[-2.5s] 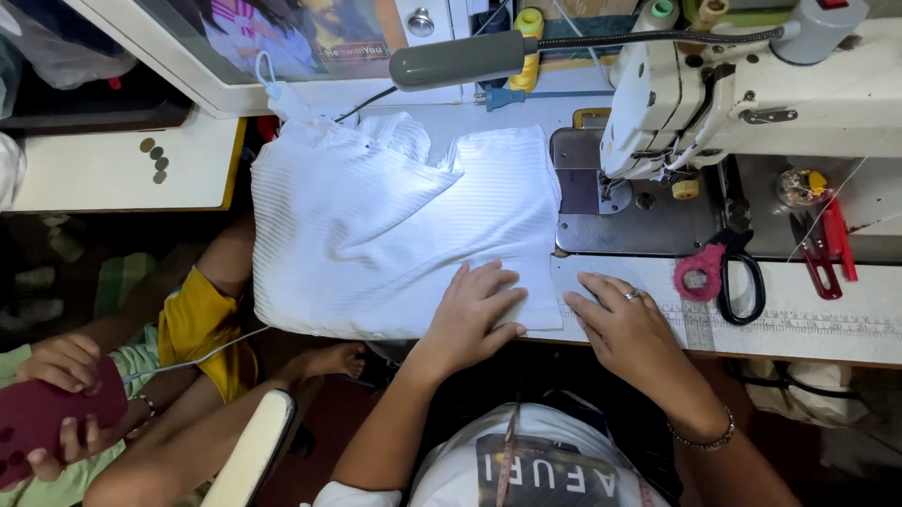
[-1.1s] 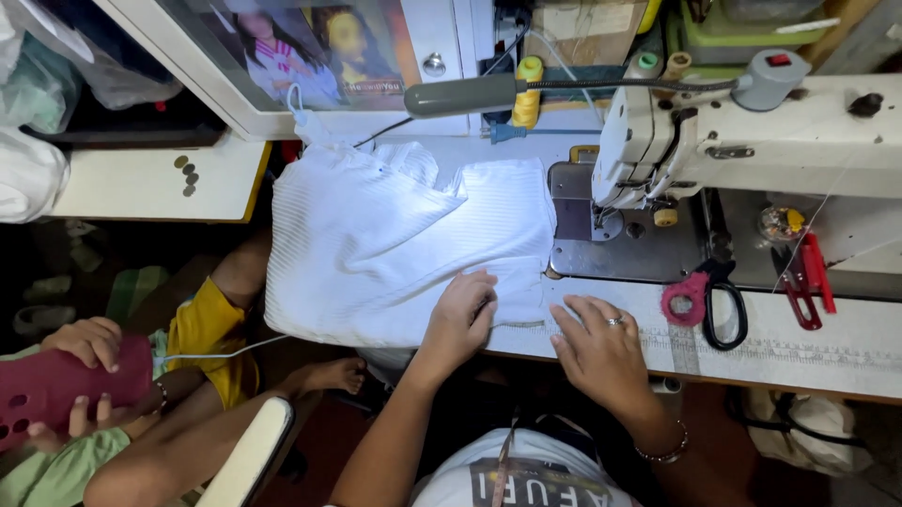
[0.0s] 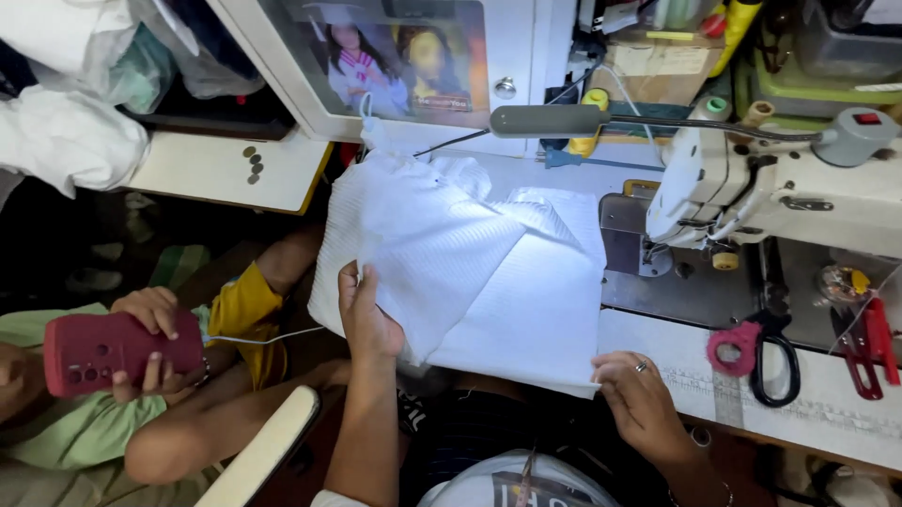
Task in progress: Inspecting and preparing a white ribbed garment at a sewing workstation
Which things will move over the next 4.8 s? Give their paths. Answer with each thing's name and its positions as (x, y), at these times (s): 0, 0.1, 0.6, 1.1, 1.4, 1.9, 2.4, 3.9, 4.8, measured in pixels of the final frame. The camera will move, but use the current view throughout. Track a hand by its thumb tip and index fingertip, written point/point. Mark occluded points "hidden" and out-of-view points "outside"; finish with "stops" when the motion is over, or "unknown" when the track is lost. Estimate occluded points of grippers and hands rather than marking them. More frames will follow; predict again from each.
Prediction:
white ribbed garment: (462, 275) (461, 279) (437, 287) (436, 322) (478, 324) (495, 313) (500, 313) (495, 310) (494, 307)
left hand: (366, 266)/(368, 262) (355, 264)/(356, 260) (191, 287)/(193, 267) (226, 118)/(227, 107) (486, 163)/(489, 154) (566, 218)/(577, 212) (564, 212)/(578, 208) (570, 213)/(578, 207) (563, 209)/(575, 194)
right hand: (603, 382)/(594, 382) (601, 389)/(594, 392) (527, 341)/(526, 338) (617, 435)/(560, 410) (621, 491)/(618, 480) (644, 502)/(638, 463) (594, 233)/(598, 204) (588, 219)/(583, 212) (582, 216)/(578, 210)

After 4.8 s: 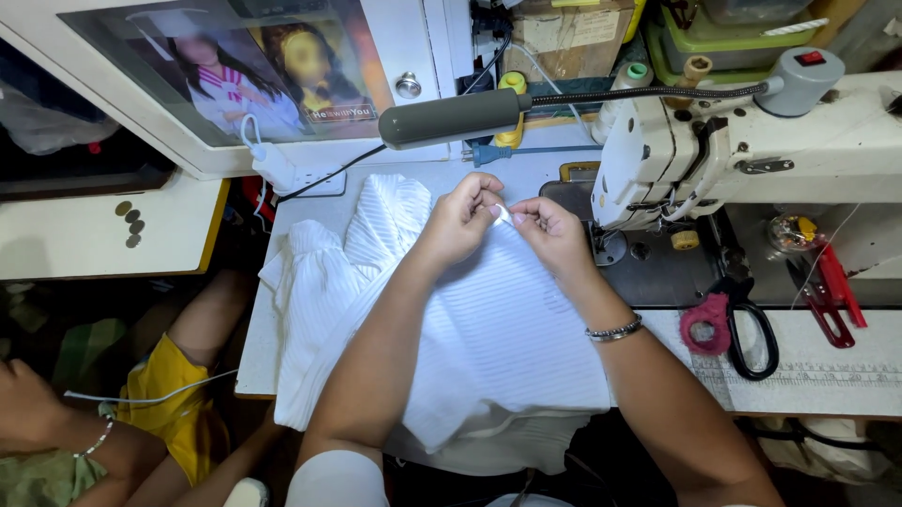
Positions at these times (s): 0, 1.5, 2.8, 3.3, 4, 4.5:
left hand: (494, 208)/(503, 190) (502, 216)/(507, 212) stops

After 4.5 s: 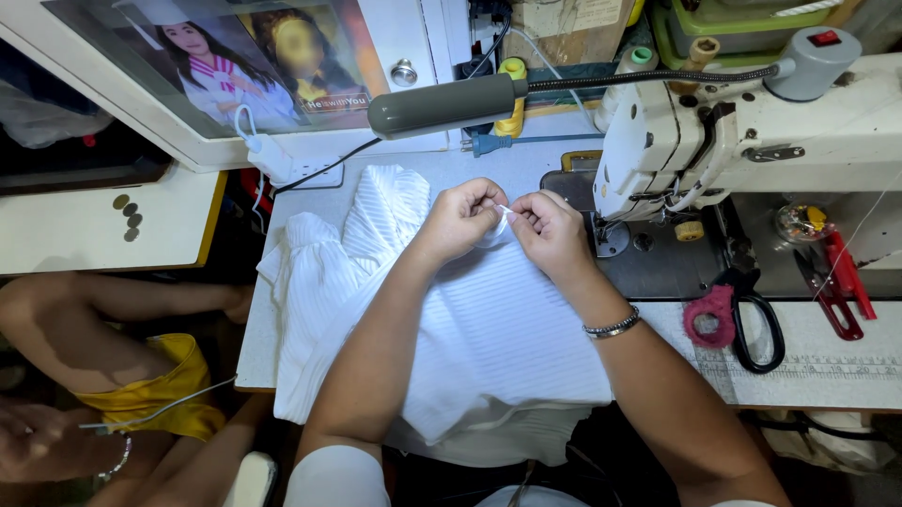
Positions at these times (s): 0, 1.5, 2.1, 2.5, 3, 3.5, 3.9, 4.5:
left hand: (496, 212)/(505, 208) (493, 215)/(501, 208) (496, 213)/(496, 188) (497, 212)/(498, 183) (515, 214)/(497, 178) (505, 203)/(495, 177) (514, 214)/(510, 187) (505, 207)/(492, 174)
right hand: (514, 213)/(512, 211) (515, 215)/(515, 232) (517, 211)/(509, 220) (509, 218)/(506, 209) (513, 210)/(518, 208) (512, 216)/(518, 208) (521, 204)/(521, 200) (520, 210)/(517, 208)

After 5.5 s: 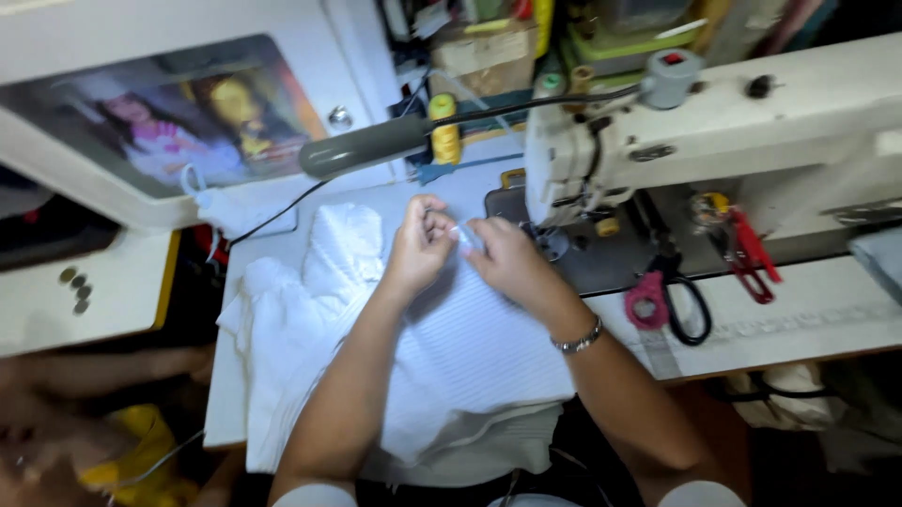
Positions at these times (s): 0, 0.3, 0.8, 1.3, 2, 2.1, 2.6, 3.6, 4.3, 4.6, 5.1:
left hand: (452, 231)/(441, 204) (454, 233)/(440, 207) (464, 235)/(448, 207) (466, 228)/(450, 209) (469, 229)/(467, 229) (468, 230)/(467, 230) (462, 235)/(463, 223) (453, 231)/(456, 220) (455, 229)/(457, 224) (456, 224)/(454, 216) (440, 248)/(448, 231)
right hand: (469, 251)/(466, 232) (622, 276)/(610, 267) (736, 207)/(744, 210) (744, 207)/(746, 212) (727, 217)/(733, 217) (736, 218)/(741, 221) (531, 293)/(525, 293) (487, 240)/(486, 247) stops

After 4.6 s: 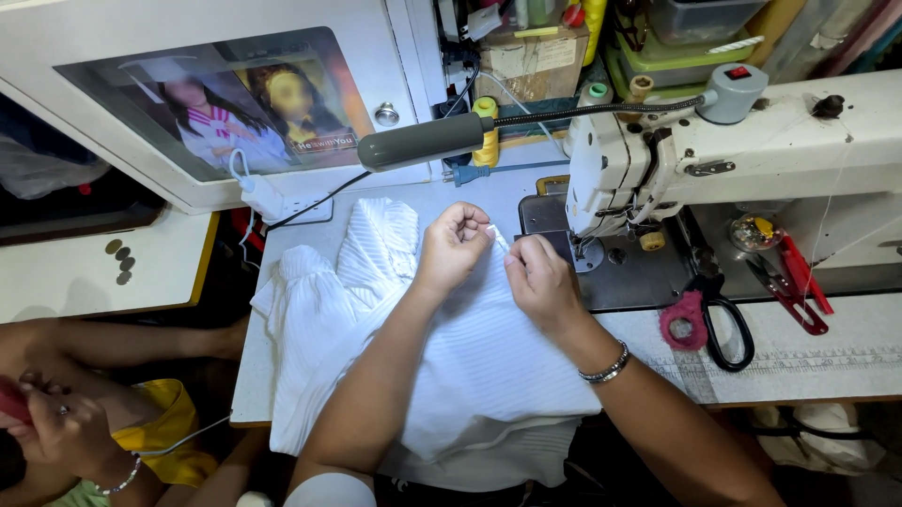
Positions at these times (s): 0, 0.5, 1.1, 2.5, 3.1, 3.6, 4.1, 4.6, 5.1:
left hand: (487, 230)/(486, 221) (469, 252)/(478, 236) (470, 253)/(482, 248) (488, 247)/(490, 228) (487, 250)/(494, 230) (486, 244)/(492, 224) (481, 249)/(487, 225) stops
right hand: (511, 252)/(514, 259) (513, 253)/(514, 256) (511, 250)/(510, 252) (501, 245)/(495, 252) (500, 250)/(500, 251) (502, 244)/(502, 247) (502, 248)/(499, 252) (506, 255)/(497, 262) (505, 257)/(496, 265)

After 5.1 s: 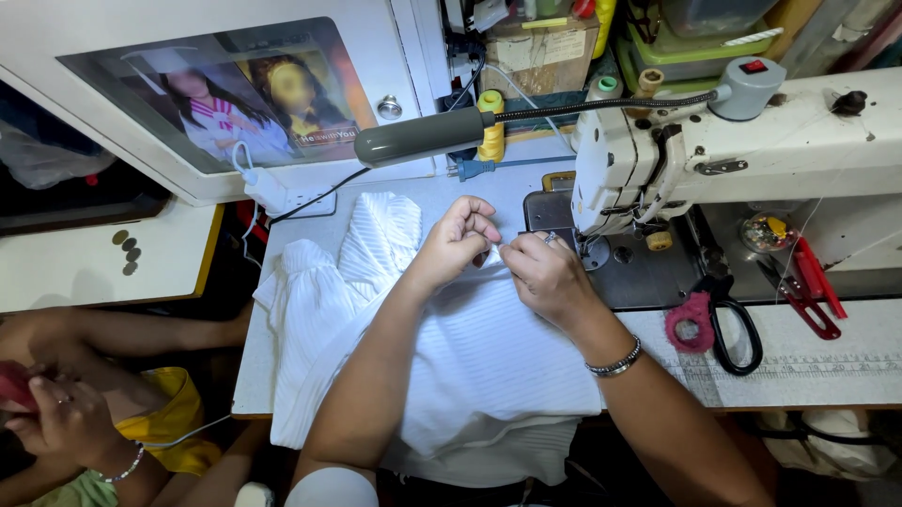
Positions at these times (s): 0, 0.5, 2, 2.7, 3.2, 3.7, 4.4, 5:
left hand: (485, 245)/(492, 213) (487, 247)/(499, 209) (499, 240)/(504, 235) (498, 236)/(506, 235) (501, 241)/(508, 238) (497, 236)/(503, 236) stops
right hand: (512, 253)/(503, 261) (505, 249)/(501, 238) (514, 243)/(512, 243) (511, 245)/(508, 241) (512, 246)/(509, 243) (510, 245)/(509, 243) (513, 244)/(511, 243) (512, 246)/(505, 250)

